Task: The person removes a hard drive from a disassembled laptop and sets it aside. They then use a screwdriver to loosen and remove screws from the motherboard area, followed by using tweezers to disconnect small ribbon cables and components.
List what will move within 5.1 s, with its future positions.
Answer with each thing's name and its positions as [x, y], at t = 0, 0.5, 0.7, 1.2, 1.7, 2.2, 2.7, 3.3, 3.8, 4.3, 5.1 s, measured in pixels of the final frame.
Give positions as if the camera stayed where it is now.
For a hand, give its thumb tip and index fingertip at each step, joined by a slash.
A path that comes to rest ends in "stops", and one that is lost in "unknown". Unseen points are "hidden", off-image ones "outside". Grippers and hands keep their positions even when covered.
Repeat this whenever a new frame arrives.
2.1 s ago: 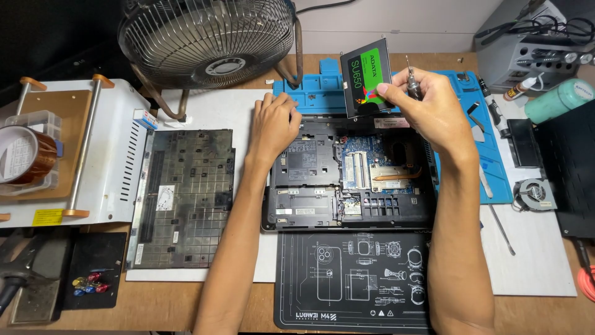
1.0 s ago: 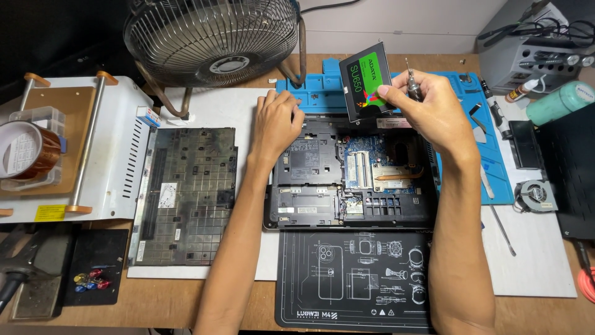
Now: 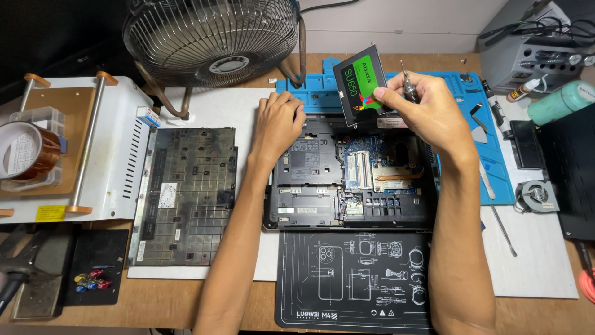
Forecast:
ADATA SSD with green label: [360, 86] [337, 92] [331, 95] [325, 99] [325, 100] [340, 112] [344, 114] [351, 144] [344, 105] [330, 94] [331, 96]
black and silver precision screwdriver: [410, 90] [386, 98] [382, 102] [376, 107] [373, 109] [391, 96] [392, 95] [399, 104] [398, 96] [392, 99] [390, 101]
left hand: [300, 108]/[304, 107] [327, 90]/[325, 81] [319, 90]/[319, 79] [318, 95]/[315, 83] [326, 97]/[316, 83] [342, 110]/[335, 92] [345, 112]/[339, 92] [353, 149]/[359, 95] [329, 89]/[324, 69] [340, 90]/[333, 84] [340, 93]/[336, 87]
right hand: [379, 94]/[383, 98] [355, 103]/[357, 104] [355, 105]/[350, 105] [353, 116]/[345, 105] [354, 121]/[346, 107] [369, 106]/[358, 89] [371, 107]/[362, 94] [366, 124]/[359, 102] [368, 110]/[365, 105] [365, 111]/[356, 102] [363, 117]/[355, 100]

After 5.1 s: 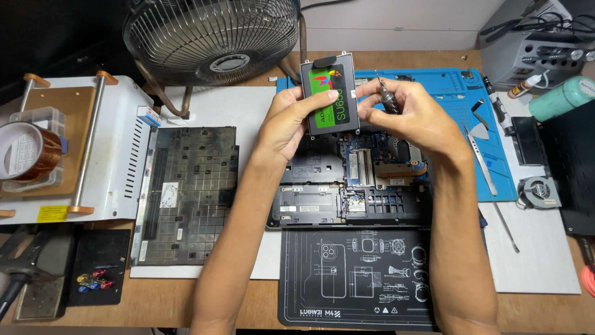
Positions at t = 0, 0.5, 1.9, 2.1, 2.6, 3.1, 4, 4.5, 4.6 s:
ADATA SSD with green label: [330, 95] [342, 107] stops
black and silver precision screwdriver: [389, 100] [398, 91] [400, 89] [399, 89] [384, 94] [391, 93] [389, 94] [383, 95] [382, 96]
left hand: [339, 92]/[335, 86] [352, 108]/[346, 97] [350, 110]/[348, 101] [351, 110]/[335, 85] [365, 119]/[332, 76] [360, 129]/[334, 77] [361, 129]/[336, 77] [360, 124]/[332, 76] [360, 124]/[331, 75]
right hand: [362, 116]/[354, 99] [369, 105]/[363, 87] [375, 103]/[367, 87] [377, 101]/[367, 81] [360, 105]/[354, 89] [368, 103]/[357, 88] [367, 106]/[364, 91] [362, 106]/[356, 91] [359, 105]/[354, 90]

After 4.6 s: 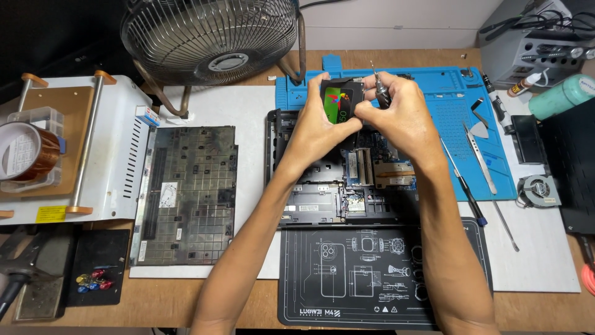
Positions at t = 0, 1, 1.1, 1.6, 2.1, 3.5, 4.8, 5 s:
ADATA SSD with green label: [341, 108] [341, 102] [342, 105] [339, 108] [343, 112] [351, 114] stops
left hand: [359, 123]/[331, 74] [346, 128]/[335, 71] [348, 133]/[335, 79] [357, 120]/[336, 86] [358, 116]/[350, 91] [354, 123]/[362, 79] [360, 116]/[361, 71] [361, 116]/[361, 71]
right hand: [358, 104]/[353, 89] [367, 106]/[357, 92] [364, 104]/[356, 92] [370, 101]/[360, 93] [359, 101]/[360, 94] [364, 99]/[363, 80] [360, 89]/[357, 79] [360, 90]/[358, 78]

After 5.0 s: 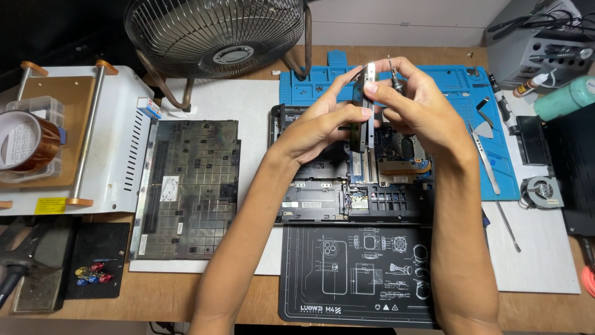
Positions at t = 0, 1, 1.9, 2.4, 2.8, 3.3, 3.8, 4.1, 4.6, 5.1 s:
ADATA SSD with green label: [357, 113] [338, 84] [362, 102] [358, 105] [355, 98] [351, 100] [346, 102] [347, 102] [362, 96] [374, 101]
black metal drive caddy: [369, 107] [401, 86] [376, 121] [367, 95] [360, 90] [351, 92] [349, 105] [349, 105] [360, 99] [372, 101]
black and silver precision screwdriver: [398, 86] [448, 74] [413, 83] [413, 82] [413, 81] [407, 87] [396, 92] [398, 91] [409, 94] hidden
left hand: [368, 113]/[368, 67] [335, 89]/[340, 72] [352, 96]/[349, 92] [352, 97]/[344, 90] [350, 91]/[336, 83] [351, 92]/[324, 74] [342, 85]/[325, 76] [342, 85]/[322, 79] [344, 88]/[329, 71] [350, 89]/[337, 71]
right hand: [369, 86]/[365, 75] [420, 72]/[423, 69] [386, 84]/[383, 83] [384, 81]/[385, 82] [390, 68]/[391, 85] [370, 93]/[374, 95] [365, 90]/[379, 100] [368, 91]/[379, 100] [376, 98]/[384, 85] [363, 133]/[373, 72]

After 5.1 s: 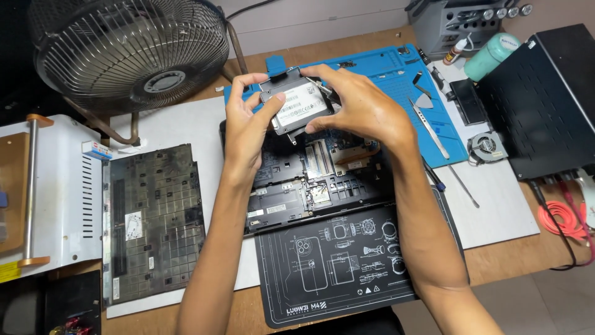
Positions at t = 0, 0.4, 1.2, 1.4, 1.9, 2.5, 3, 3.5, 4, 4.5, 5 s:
ADATA SSD with green label: [297, 104] [293, 90] [291, 95] [296, 93] [404, 130] [488, 171] [495, 180] stops
black metal drive caddy: [296, 104] [285, 94] [284, 96] [289, 93] [398, 128] [485, 169] [491, 182] [492, 187] stops
black and silver precision screwdriver: hidden hidden hidden hidden hidden hidden [516, 209] [402, 151] [327, 126] [326, 115] [326, 105]
left hand: [283, 95]/[267, 80] [269, 89]/[250, 78] [269, 82]/[258, 77] [272, 82]/[262, 74] [324, 100]/[320, 87] [391, 152]/[393, 139] [313, 109]/[315, 102] [268, 102]/[268, 94] [228, 98]/[230, 90] [218, 103]/[219, 93] [287, 128]/[292, 113]
right hand: [307, 134]/[303, 74] [287, 117]/[314, 82] [285, 120]/[312, 90] [290, 117]/[317, 90] [392, 154]/[418, 126] [468, 184]/[506, 169] [487, 195]/[514, 189] [391, 155]/[391, 136] [303, 139]/[310, 129] [314, 121]/[316, 116] [309, 125]/[316, 118]

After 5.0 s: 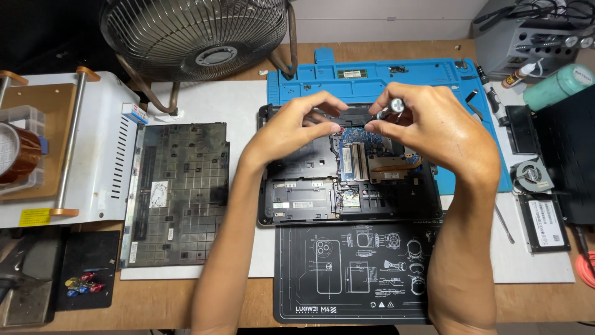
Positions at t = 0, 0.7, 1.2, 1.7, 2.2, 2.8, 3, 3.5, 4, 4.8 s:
black and silver precision screwdriver: [389, 110] [370, 107] [379, 75] [366, 89] stops
silver tweezers: [487, 149] [487, 149] [487, 149] [487, 149] [487, 149] [486, 138] [489, 140] [491, 142] [488, 144] [452, 134]
left hand: [340, 127]/[347, 112] [341, 108]/[344, 104] [328, 103]/[333, 98] [317, 98]/[322, 83] [319, 98]/[326, 80] [371, 142]/[376, 136] [362, 157]/[357, 155] [362, 155]/[350, 157] [365, 150]/[346, 154] [350, 191]/[349, 177]
right hand: [367, 127]/[374, 122] [366, 117]/[368, 109] [378, 81]/[376, 73] [369, 94]/[367, 87] [377, 88]/[378, 80] [492, 127]/[489, 126] [473, 140]/[472, 140] [484, 146]/[488, 132] [483, 145]/[485, 131] [460, 142]/[449, 129]

